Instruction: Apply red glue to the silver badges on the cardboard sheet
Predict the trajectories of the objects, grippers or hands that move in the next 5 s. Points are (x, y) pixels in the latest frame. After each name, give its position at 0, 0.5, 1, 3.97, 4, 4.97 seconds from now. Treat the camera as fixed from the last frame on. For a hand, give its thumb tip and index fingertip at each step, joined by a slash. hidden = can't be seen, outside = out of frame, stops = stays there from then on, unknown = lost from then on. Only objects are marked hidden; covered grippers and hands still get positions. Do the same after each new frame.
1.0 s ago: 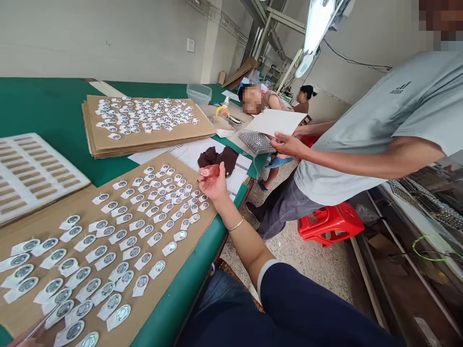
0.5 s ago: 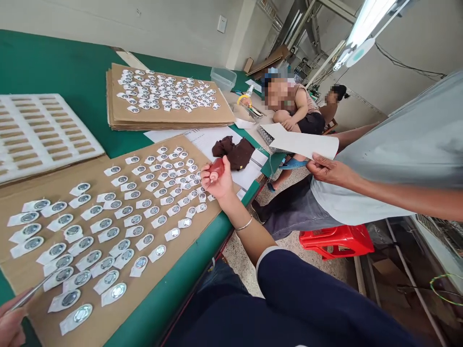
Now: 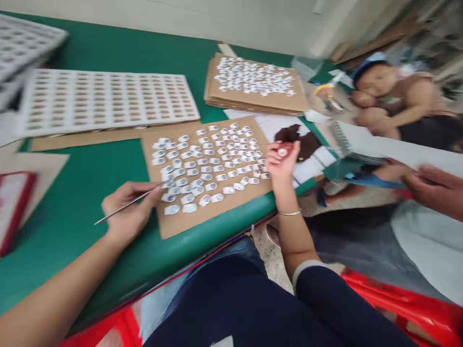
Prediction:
red glue squeeze bottle: (284, 150) (284, 152) (284, 150) (292, 105) (278, 106) (195, 175)
metal tweezers: hidden (133, 208) (136, 208) (160, 219) (156, 221) (176, 262)
right hand: (297, 142)/(281, 145) (296, 142)/(284, 144) (297, 141)/(281, 145) (298, 113)/(275, 130) (289, 108)/(263, 125) (182, 170)/(186, 177)

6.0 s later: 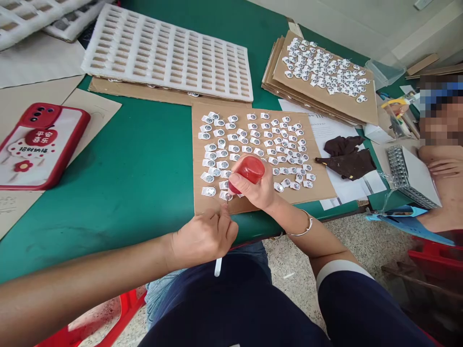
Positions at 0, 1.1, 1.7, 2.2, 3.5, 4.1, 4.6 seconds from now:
red glue squeeze bottle: (247, 174) (243, 176) (243, 176) (243, 175) (247, 169) (245, 173) (284, 189)
metal tweezers: (221, 246) (221, 245) (221, 244) (221, 243) hidden (208, 223) (208, 197)
right hand: (228, 175)/(237, 179) (225, 180)/(233, 180) (225, 180)/(233, 180) (224, 178)/(232, 178) (226, 176)/(242, 176) (224, 180)/(236, 176) (268, 190)/(272, 174)

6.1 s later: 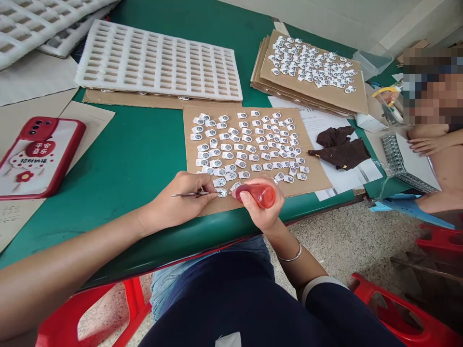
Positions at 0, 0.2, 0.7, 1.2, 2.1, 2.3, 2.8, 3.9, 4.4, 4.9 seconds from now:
red glue squeeze bottle: (255, 195) (255, 196) (255, 197) (256, 196) (255, 194) (255, 194) (252, 194) (281, 115) (258, 138) (253, 144)
metal tweezers: (195, 194) (195, 194) (196, 194) (196, 194) (195, 192) (194, 192) (195, 192) (195, 194) (203, 208) (205, 213)
left hand: (214, 195)/(214, 199) (215, 195)/(214, 199) (213, 195)/(213, 199) (214, 194)/(213, 199) (214, 194)/(213, 198) (214, 194)/(213, 198) (214, 194)/(212, 198) (215, 186)/(214, 186) (215, 196)/(217, 196) (213, 197)/(217, 200)
right hand: (241, 193)/(248, 185) (241, 195)/(248, 187) (241, 195)/(248, 188) (241, 194)/(247, 188) (241, 193)/(245, 188) (240, 193)/(245, 187) (237, 194)/(242, 188) (285, 97)/(268, 112) (247, 129)/(244, 142) (240, 138)/(239, 145)

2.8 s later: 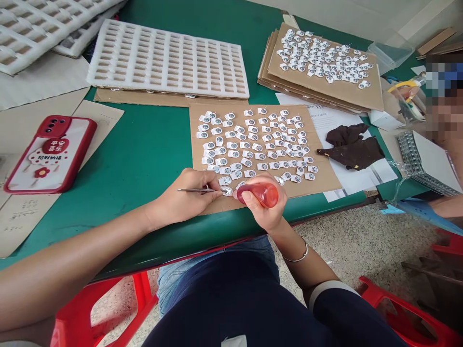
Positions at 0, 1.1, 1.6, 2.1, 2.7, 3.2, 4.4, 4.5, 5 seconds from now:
red glue squeeze bottle: (258, 194) (290, 111) (266, 136) (260, 142) (236, 156) (234, 158) (235, 155) stops
metal tweezers: (200, 190) (201, 192) (208, 206) (210, 211) (225, 222) stops
left hand: (220, 192)/(218, 197) (221, 184)/(219, 185) (220, 195)/(222, 195) (219, 195)/(222, 198) (228, 202)/(224, 207) stops
right hand: (243, 193)/(248, 187) (296, 92)/(276, 108) (255, 126)/(251, 139) (247, 135)/(245, 143) (218, 161)/(227, 160) (216, 162)/(227, 162) (216, 160)/(229, 162) (217, 159)/(231, 162) (218, 158)/(232, 158)

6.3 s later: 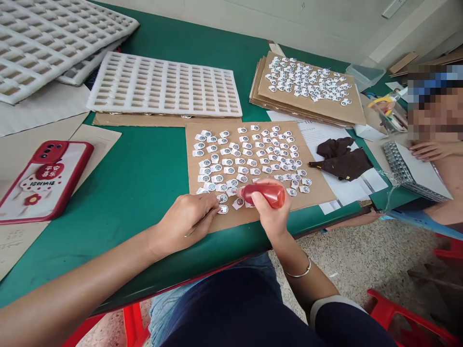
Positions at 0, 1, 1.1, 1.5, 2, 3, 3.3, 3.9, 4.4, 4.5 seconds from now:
red glue squeeze bottle: (263, 195) (255, 196) (255, 196) (256, 199) stops
metal tweezers: (203, 219) (200, 221) (201, 221) (201, 221) (201, 222) (199, 215) (198, 213) (196, 205) stops
right hand: (253, 193)/(259, 184) (242, 195)/(249, 187) (243, 195)/(249, 187) (243, 196)/(250, 190) (240, 198)/(248, 191) stops

